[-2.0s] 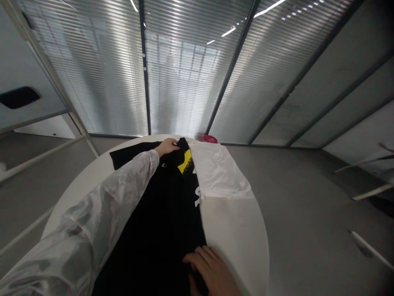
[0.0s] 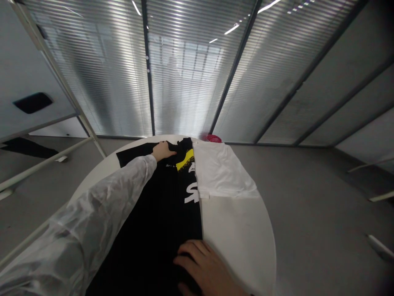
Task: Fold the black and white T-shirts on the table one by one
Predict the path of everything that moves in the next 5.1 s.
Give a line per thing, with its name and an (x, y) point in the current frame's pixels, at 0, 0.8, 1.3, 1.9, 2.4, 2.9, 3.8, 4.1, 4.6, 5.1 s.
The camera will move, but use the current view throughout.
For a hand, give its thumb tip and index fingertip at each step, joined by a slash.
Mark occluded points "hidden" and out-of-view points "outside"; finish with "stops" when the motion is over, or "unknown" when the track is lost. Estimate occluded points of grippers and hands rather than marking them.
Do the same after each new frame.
black T-shirt with yellow and white print: (161, 206) (160, 206) (158, 205) (158, 200) (147, 204) (145, 207) stops
right hand: (178, 289)/(172, 263) (180, 287)/(171, 266) (183, 257)/(175, 242) (176, 147)/(181, 143) (156, 166)/(161, 155) (177, 208)/(176, 208) (181, 203)/(181, 206) (172, 213)/(169, 201) (158, 253)/(155, 235) (158, 255)/(158, 256)

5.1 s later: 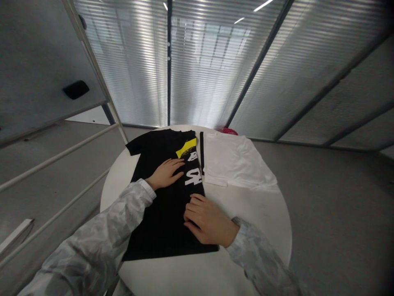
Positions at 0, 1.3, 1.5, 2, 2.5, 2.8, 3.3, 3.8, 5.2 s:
left hand: (184, 173)/(187, 166) (180, 168)/(181, 158) (177, 161)/(176, 155) (136, 144)/(132, 147) (135, 141)/(133, 141) (146, 125)/(145, 122) (168, 149)/(162, 144) (144, 191)/(141, 188) (172, 220)/(163, 211)
right hand: (185, 224)/(186, 225) (184, 215)/(181, 188) (186, 212)/(182, 189) (187, 212)/(183, 188) unknown

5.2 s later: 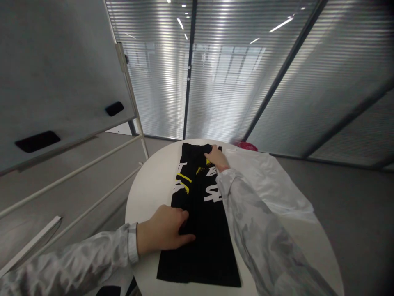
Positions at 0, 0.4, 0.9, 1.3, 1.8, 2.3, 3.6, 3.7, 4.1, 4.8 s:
left hand: (195, 239)/(184, 228) (186, 240)/(185, 240) (190, 246)/(187, 234) (186, 241)/(187, 240) (186, 170)/(181, 170) (183, 162)/(182, 163) (179, 158)/(179, 161) stops
right hand: (206, 153)/(212, 147) (205, 155)/(204, 152) (199, 161)/(199, 155) (197, 164)/(196, 156) (191, 173)/(194, 161) (200, 153)/(202, 148) (202, 150)/(201, 149) (199, 150)/(199, 150) (198, 147)/(197, 150) (193, 157)/(194, 150)

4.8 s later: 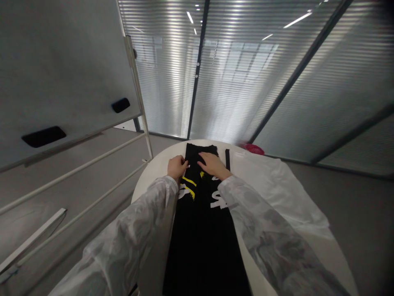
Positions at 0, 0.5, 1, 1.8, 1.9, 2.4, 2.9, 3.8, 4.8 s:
black T-shirt with yellow and white print: (202, 210) (203, 210) (206, 213) (212, 222) (211, 228) (208, 229) (209, 223) (209, 243) (211, 203)
left hand: (187, 162)/(184, 164) (187, 162)/(184, 163) (199, 204)/(196, 198) (179, 268)/(185, 263) (181, 266)/(184, 262) (190, 225)/(190, 225) (190, 233)/(188, 215) (193, 242)/(184, 241) (195, 167)/(188, 168)
right hand: (200, 160)/(200, 152) (199, 195)/(200, 179) (223, 252)/(218, 228) (236, 288)/(229, 284) outside outside/(216, 270) (221, 290)/(219, 258) outside/(222, 267) (233, 177)/(236, 166)

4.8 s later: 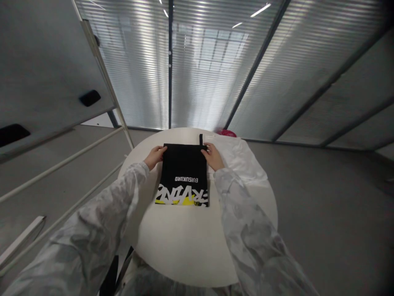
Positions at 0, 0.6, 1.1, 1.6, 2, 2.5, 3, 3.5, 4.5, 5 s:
black T-shirt with yellow and white print: (183, 174) (182, 177) (182, 176) (182, 176) (182, 177) (181, 192) (180, 193) (180, 192) stops
left hand: (170, 149)/(165, 151) (168, 158)/(165, 154) (181, 181)/(182, 167) (182, 190)/(181, 170) (181, 194)/(180, 173) (177, 185)/(177, 170) (175, 172)/(172, 159) (169, 164)/(168, 158) (172, 166)/(169, 156) (170, 160)/(167, 160)
right hand: (199, 151)/(202, 144) (195, 173)/(195, 164) (188, 172)/(191, 161) (189, 207)/(190, 185) (200, 205)/(189, 196) (195, 201)/(190, 193) (189, 184)/(189, 168) (193, 179)/(190, 169) (190, 170)/(190, 158) (191, 164)/(191, 161)

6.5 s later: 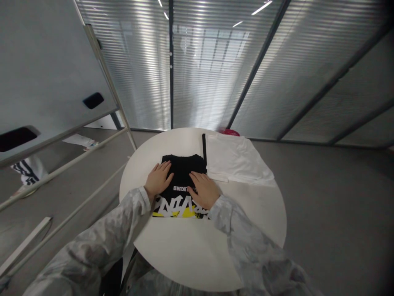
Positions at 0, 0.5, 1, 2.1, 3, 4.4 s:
black T-shirt with yellow and white print: (183, 185) (183, 185) (181, 184) (231, 95) (234, 157) (231, 156)
left hand: (174, 173)/(175, 163) (178, 166)/(174, 155) (172, 162)/(168, 157) (208, 100)/(206, 87) (222, 178)/(223, 174) (198, 169)/(199, 163)
right hand: (188, 185)/(188, 173) (183, 169)/(190, 158) (189, 164)/(192, 158) (252, 94)/(253, 86) (253, 181)/(248, 177) (220, 146)/(223, 140)

